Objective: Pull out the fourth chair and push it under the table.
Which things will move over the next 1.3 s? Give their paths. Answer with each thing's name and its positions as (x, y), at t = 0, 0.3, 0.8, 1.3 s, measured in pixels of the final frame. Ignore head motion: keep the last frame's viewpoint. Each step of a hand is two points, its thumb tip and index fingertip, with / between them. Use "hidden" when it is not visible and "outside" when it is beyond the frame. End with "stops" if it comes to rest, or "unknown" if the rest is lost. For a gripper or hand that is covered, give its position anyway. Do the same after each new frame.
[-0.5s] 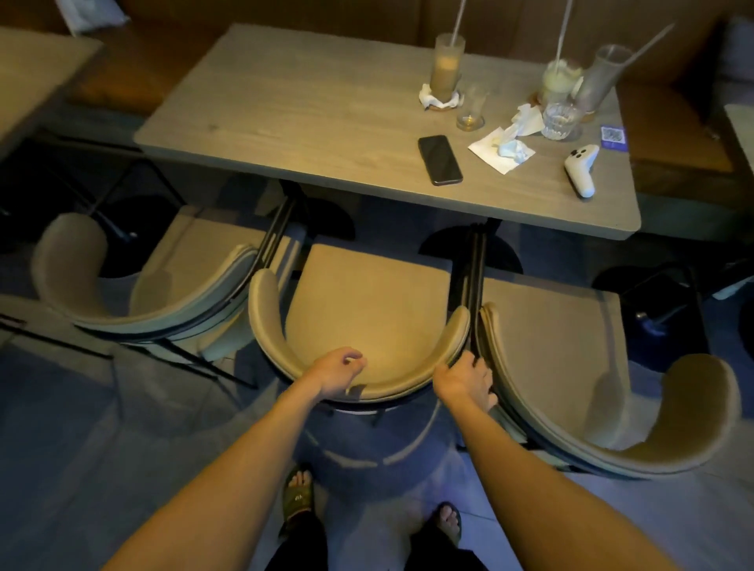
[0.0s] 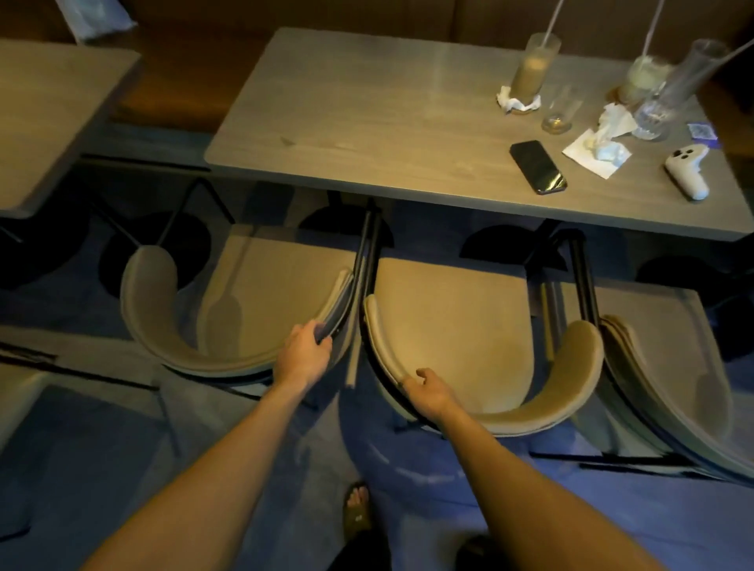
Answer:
beige chair with curved backrest: (253, 308) (245, 295) (247, 297) (243, 309)
left hand: (328, 334)/(323, 325) (333, 331)/(315, 308) (321, 341)/(321, 310) (322, 353)/(322, 317)
right hand: (402, 378)/(415, 373) (377, 355)/(394, 350) (378, 352)/(388, 343) (384, 352)/(394, 345)

